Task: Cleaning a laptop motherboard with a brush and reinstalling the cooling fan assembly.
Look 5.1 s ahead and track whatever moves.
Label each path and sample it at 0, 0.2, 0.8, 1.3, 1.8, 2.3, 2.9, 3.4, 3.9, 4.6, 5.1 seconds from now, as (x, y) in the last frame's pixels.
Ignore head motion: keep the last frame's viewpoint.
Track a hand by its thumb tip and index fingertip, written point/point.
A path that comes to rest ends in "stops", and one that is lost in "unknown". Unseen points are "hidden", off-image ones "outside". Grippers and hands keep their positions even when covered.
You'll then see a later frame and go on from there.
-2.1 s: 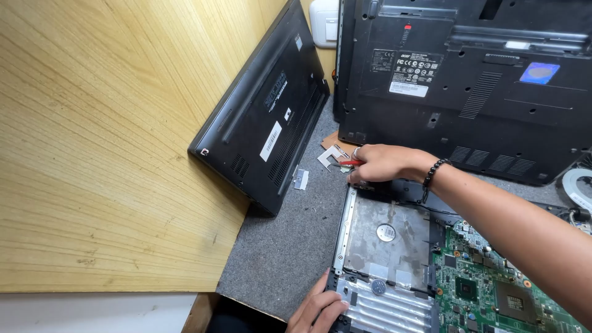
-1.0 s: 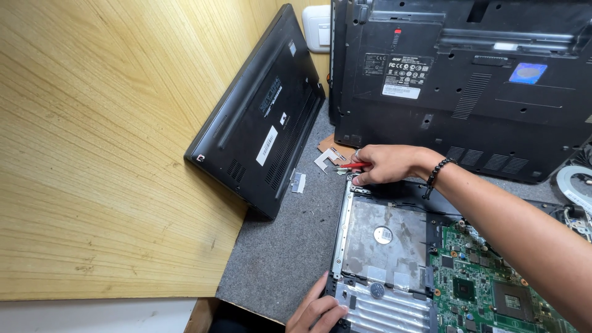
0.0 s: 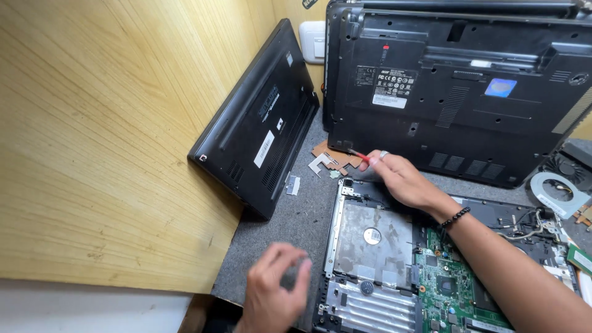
small red precision screwdriver: (364, 158) (367, 156) (375, 152) (377, 148) (376, 151) (379, 155) (373, 166) (380, 157) (377, 161) (363, 170) (358, 168)
left hand: (309, 262)/(308, 256) (286, 209)/(289, 204) (315, 214)/(316, 215) (349, 188)/(351, 188) (353, 187)/(353, 191) (346, 173)/(351, 174) (343, 174)/(348, 172) (358, 183)/(355, 178) (356, 185)/(358, 171) (359, 176)/(361, 163) (360, 170)/(364, 164)
right hand: (372, 157)/(359, 173) (374, 163)/(363, 159) (377, 157)/(372, 153) (375, 156)/(373, 150) (376, 158)/(372, 151) (376, 158)/(372, 154) (370, 168)/(365, 166) (375, 161)/(373, 158) (374, 164)/(370, 160) (356, 175)/(357, 179) (356, 175)/(352, 171)

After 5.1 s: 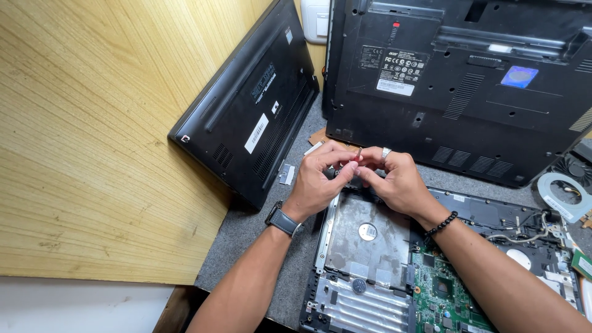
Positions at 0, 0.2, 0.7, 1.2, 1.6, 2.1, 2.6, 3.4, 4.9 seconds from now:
small red precision screwdriver: (357, 160) (358, 162) (352, 158) (364, 161) (365, 165) (353, 162) (359, 163) (358, 155) (376, 147)
left hand: (359, 163)/(364, 157) (363, 166)/(367, 160) (357, 160)/(363, 158) (366, 170)/(366, 156) (376, 185)/(371, 162) (359, 162)/(360, 161) (366, 165)/(367, 162) (357, 177)/(361, 145) (334, 154)/(338, 148)
right hand: (354, 168)/(350, 163) (349, 174)/(351, 170) (351, 176)/(349, 153) (354, 175)/(353, 158) (341, 177)/(352, 180) (354, 173)/(348, 177) (354, 174)/(362, 179) (356, 162)/(352, 161) (368, 150)/(369, 143)

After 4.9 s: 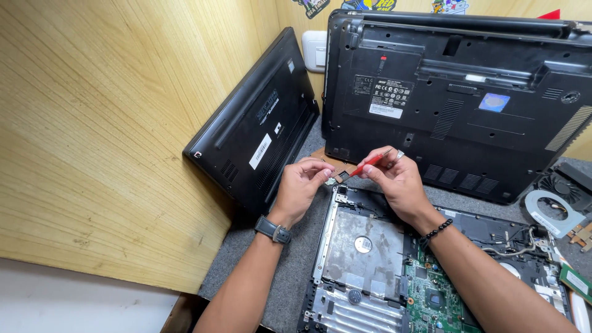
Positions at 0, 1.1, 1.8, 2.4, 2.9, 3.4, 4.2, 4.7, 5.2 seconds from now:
small red precision screwdriver: (369, 164) (370, 161) (369, 163) (356, 173) (350, 176) (339, 167) (337, 167) stops
left hand: (331, 171)/(335, 165) (336, 170)/(339, 167) (340, 175)/(342, 170) (346, 179)/(347, 171) (347, 185)/(346, 176) (340, 177)/(350, 171) (342, 175)/(348, 163) (346, 174)/(348, 168) (344, 173)/(346, 169)
right hand: (362, 167)/(362, 161) (366, 162)/(370, 156) (364, 165)/(367, 157) (349, 176)/(346, 169) (346, 178)/(344, 173) (350, 176)/(349, 160) stops

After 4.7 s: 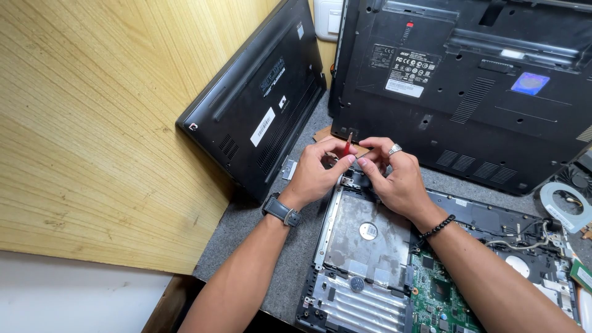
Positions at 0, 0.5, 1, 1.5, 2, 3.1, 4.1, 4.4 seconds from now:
small red precision screwdriver: (347, 149) (344, 149) (341, 146) (339, 147) (345, 145) (342, 150) (353, 163) (350, 163)
left hand: (356, 156)/(359, 150) (354, 155)/(356, 150) (348, 150)/(359, 142) (346, 150)/(357, 142) (350, 152)/(348, 146) (342, 149)/(354, 145) (345, 160)/(349, 161) (341, 162)/(350, 161)
right hand: (361, 159)/(359, 143) (362, 160)/(359, 143) (360, 160)/(357, 144) (362, 160)/(360, 143) (361, 161)/(359, 144) (361, 161)/(359, 144) (374, 165)/(369, 166) (375, 169)/(356, 161)

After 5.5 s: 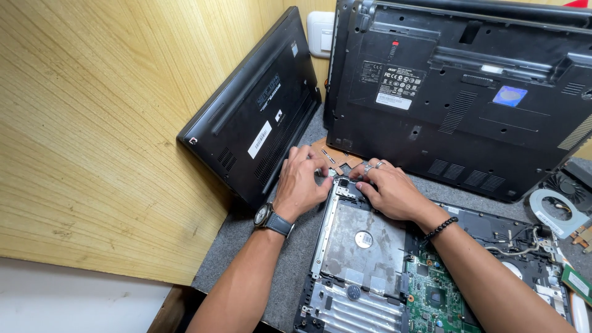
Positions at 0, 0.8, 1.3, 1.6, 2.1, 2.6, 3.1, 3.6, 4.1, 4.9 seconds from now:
small red precision screwdriver: (346, 178) (349, 165) (352, 168) (335, 159) (340, 161) (344, 160) (341, 159) (336, 160) (336, 159) (362, 173)
left hand: (331, 181)/(324, 178) (327, 153)/(329, 155) (347, 178)/(351, 174) (346, 177)/(346, 179) (343, 180)/(339, 180) (342, 172)/(342, 170) (340, 173)/(338, 172) (344, 163)/(344, 153) (344, 160)/(352, 148) (349, 183)/(351, 182)
right hand: (358, 184)/(356, 182) (362, 173)/(357, 164) (362, 159)/(355, 157) (338, 159)/(335, 155) (343, 162)/(336, 162) (348, 158)/(340, 159) (345, 158)/(337, 157) (332, 163)/(333, 165) (331, 168)/(331, 169) (357, 192)/(359, 192)

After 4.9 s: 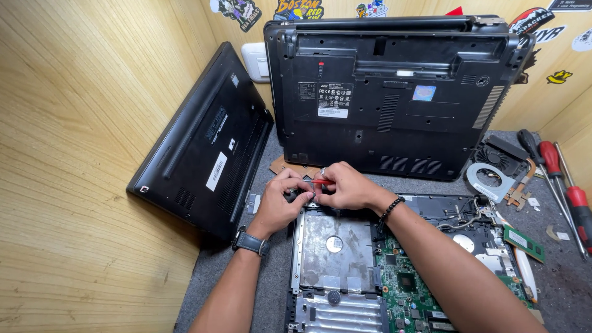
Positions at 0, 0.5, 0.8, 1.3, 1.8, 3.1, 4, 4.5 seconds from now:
small red precision screwdriver: (321, 181) (362, 133) (540, 129) outside (564, 251) (283, 250) (339, 184) (329, 193)
left hand: (311, 193)/(312, 192) (305, 201)/(316, 175) (308, 194)/(318, 181) (306, 189)/(307, 177) (305, 188)/(307, 182) (296, 177)/(300, 176) stops
right hand: (320, 200)/(322, 200) (351, 143)/(352, 148) (545, 140)/(528, 142) (575, 291)/(576, 294) (548, 253)/(548, 253) (293, 257)/(301, 254) (341, 192)/(347, 191) (336, 195)/(338, 194)

